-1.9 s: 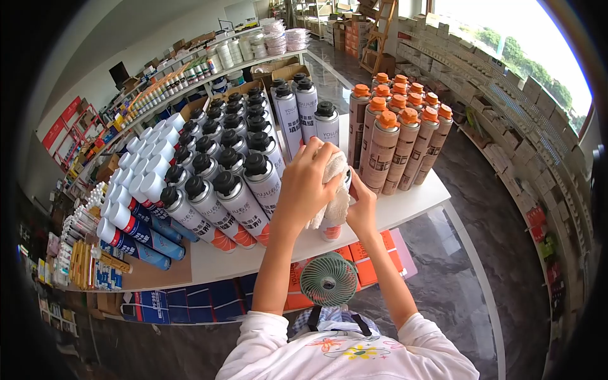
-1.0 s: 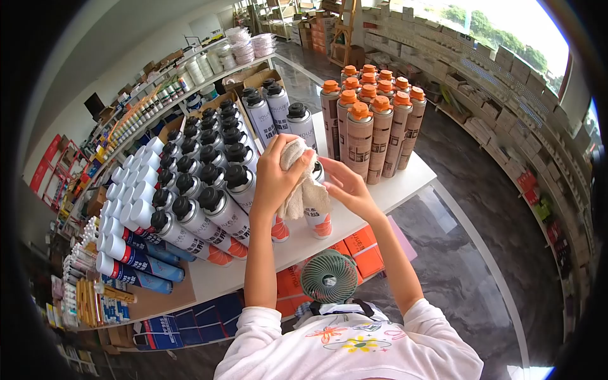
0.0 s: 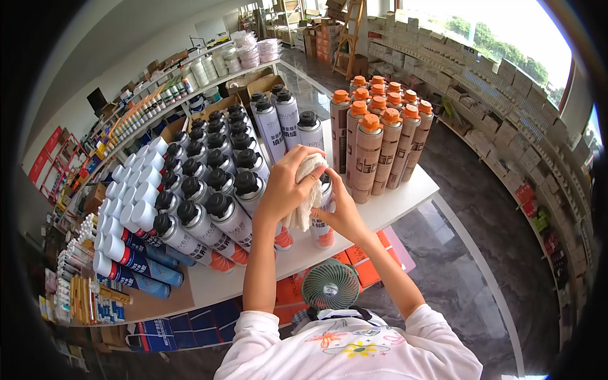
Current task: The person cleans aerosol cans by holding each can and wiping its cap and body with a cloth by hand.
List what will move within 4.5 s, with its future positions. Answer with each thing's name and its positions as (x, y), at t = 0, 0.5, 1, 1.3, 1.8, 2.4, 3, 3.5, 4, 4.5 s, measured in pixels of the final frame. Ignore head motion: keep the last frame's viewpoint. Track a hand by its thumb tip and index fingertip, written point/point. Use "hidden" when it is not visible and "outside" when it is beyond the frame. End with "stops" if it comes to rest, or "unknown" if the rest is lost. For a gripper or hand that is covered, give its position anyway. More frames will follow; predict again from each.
off-white cleaning cloth: (306, 190) (319, 200) (305, 201) (304, 204) (313, 192) (303, 197) (297, 197) (298, 198) (297, 196) (292, 204)
left hand: (322, 168)/(320, 156) (328, 166)/(321, 163) (310, 171)/(310, 166) (313, 190)/(307, 173) (318, 190)/(323, 171) (314, 190)/(313, 172) (316, 192)/(286, 176) (319, 196)/(292, 172) (316, 195)/(292, 167) (310, 197)/(284, 174)
right hand: (307, 212)/(325, 165) (309, 213)/(324, 168) (315, 211)/(326, 167) (314, 211)/(324, 167) (315, 208)/(329, 168) (311, 206)/(327, 171) (311, 204)/(327, 171) (309, 206)/(326, 171) (307, 207)/(326, 170) (327, 203)/(337, 158)

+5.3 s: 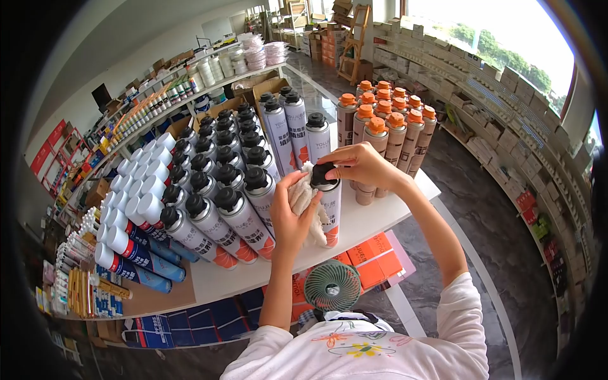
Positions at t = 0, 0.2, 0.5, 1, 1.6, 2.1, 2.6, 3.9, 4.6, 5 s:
off-white cleaning cloth: (306, 201) (314, 198) (318, 201) (317, 200) (317, 200) (316, 201) (314, 199) (314, 199) (325, 193) (328, 195)
left hand: (322, 193)/(300, 175) (330, 191)/(309, 172) (338, 199)/(306, 179) (337, 198)/(310, 183) (330, 199)/(309, 182) (327, 200)/(307, 187) (326, 197)/(303, 180) (333, 199)/(303, 172) (337, 195)/(323, 166) (340, 198)/(323, 187)
right hand: (328, 177)/(318, 162) (325, 184)/(323, 169) (325, 183)/(319, 167) (322, 187)/(310, 172) (321, 182)/(313, 168) (321, 183)/(315, 168) (320, 184)/(316, 171) (323, 180)/(316, 169) (335, 168)/(330, 162) (334, 167)/(331, 163)

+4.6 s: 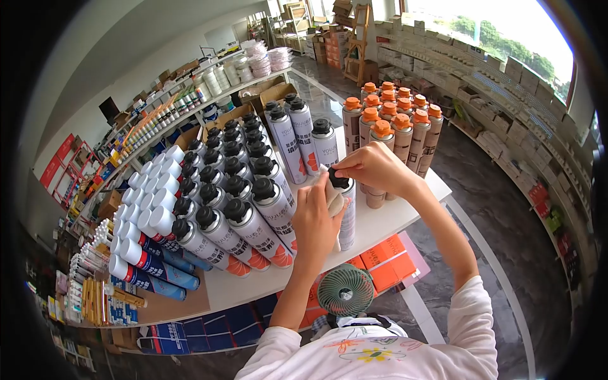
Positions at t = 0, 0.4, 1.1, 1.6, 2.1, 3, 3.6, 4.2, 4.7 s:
off-white cleaning cloth: (332, 200) (334, 202) (328, 206) (326, 200) (328, 204) (321, 207) (326, 202) (331, 204) (326, 195)
left hand: (344, 202)/(328, 174) (347, 204)/(330, 195) (345, 208)/(323, 191) (340, 206)/(318, 183) (335, 207)/(328, 193) (339, 202)/(320, 180) (338, 204)/(323, 171) (344, 200)/(324, 172) (343, 201)/(334, 182)
right hand: (341, 175)/(335, 169) (340, 175)/(336, 171) (335, 175)/(334, 171) (332, 175)/(337, 176) (331, 177)/(335, 177) (339, 182)/(327, 167) stops

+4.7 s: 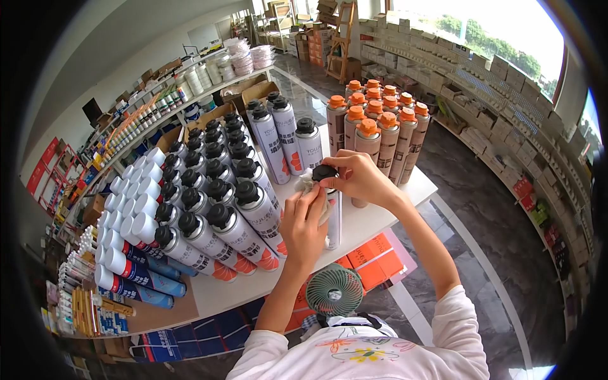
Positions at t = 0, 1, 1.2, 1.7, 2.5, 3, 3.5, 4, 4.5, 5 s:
off-white cleaning cloth: (313, 198) (313, 204) (306, 219) (298, 229) (318, 211) (307, 210) (313, 211) (310, 208) (309, 206) (305, 208)
white aerosol can with black cap: (331, 209) (327, 208) (327, 209) (325, 210) (330, 211) (321, 210) (323, 205) (322, 207) stops
left hand: (330, 203)/(321, 184) (321, 202)/(309, 179) (317, 204)/(303, 183) (309, 214)/(294, 197) (331, 204)/(309, 179) (313, 206)/(301, 177) (320, 209)/(308, 179) (321, 202)/(305, 183) (319, 203)/(304, 179) (320, 199)/(300, 166)
right hand: (322, 186)/(320, 164) (315, 180)/(322, 158) (326, 182)/(326, 164) (327, 181)/(311, 164) (328, 190)/(315, 165) (318, 182)/(307, 167) (317, 182)/(315, 166) (313, 184)/(319, 167) stops

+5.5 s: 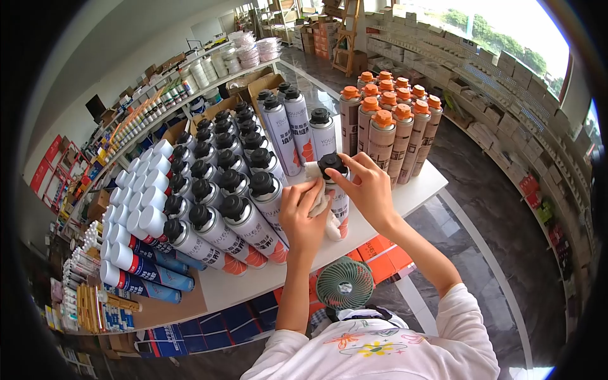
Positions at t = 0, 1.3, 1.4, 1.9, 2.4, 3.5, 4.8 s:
off-white cleaning cloth: (321, 201) (328, 198) (327, 198) (328, 210) (328, 206) (328, 212) (326, 206)
left hand: (328, 195)/(321, 178) (335, 195)/(332, 176) (332, 195)/(328, 178) (335, 199)/(329, 183) (338, 201)/(325, 182) (341, 208)/(323, 184) (319, 179)/(316, 168)
right hand: (329, 174)/(340, 155) (331, 170)/(325, 155) (328, 171)/(324, 154) (327, 173)/(323, 154) (332, 171)/(330, 151) (331, 177)/(333, 164) (338, 171)/(337, 151)

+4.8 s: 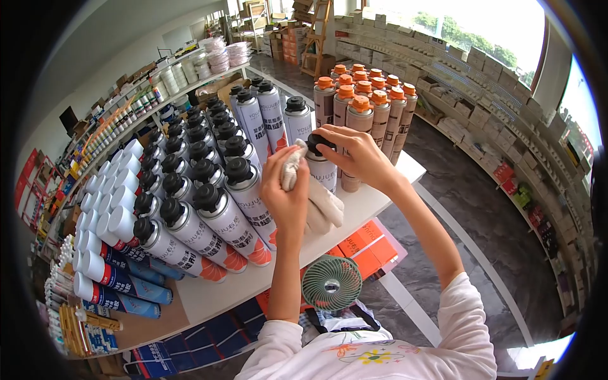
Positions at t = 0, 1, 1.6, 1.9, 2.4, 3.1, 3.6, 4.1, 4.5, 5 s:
off-white cleaning cloth: (310, 190) (316, 185) (317, 185) (316, 180) (326, 187) (325, 188) (314, 183) (332, 186) (318, 184) (312, 197)
white aerosol can with black cap: (323, 176) (324, 180) (332, 181) (332, 177) (339, 179) (334, 179) (331, 180) (332, 177) (330, 184) (330, 175)
left hand: (300, 161)/(296, 150) (322, 171)/(303, 151) (330, 176)/(310, 150) (330, 172)/(311, 147) (339, 180)/(318, 158) (347, 178)/(314, 157) (333, 174)/(313, 147) (347, 183)/(334, 160) (334, 179)/(315, 160) (342, 201)/(343, 195)
right hand: (320, 151)/(317, 132) (324, 152)/(316, 133) (331, 149)/(331, 131) (327, 144)/(312, 131) (330, 153)/(323, 135) (321, 150)/(339, 143) (336, 147)/(326, 130) (326, 156)/(333, 134) (325, 158)/(338, 137) (323, 151)/(336, 133)

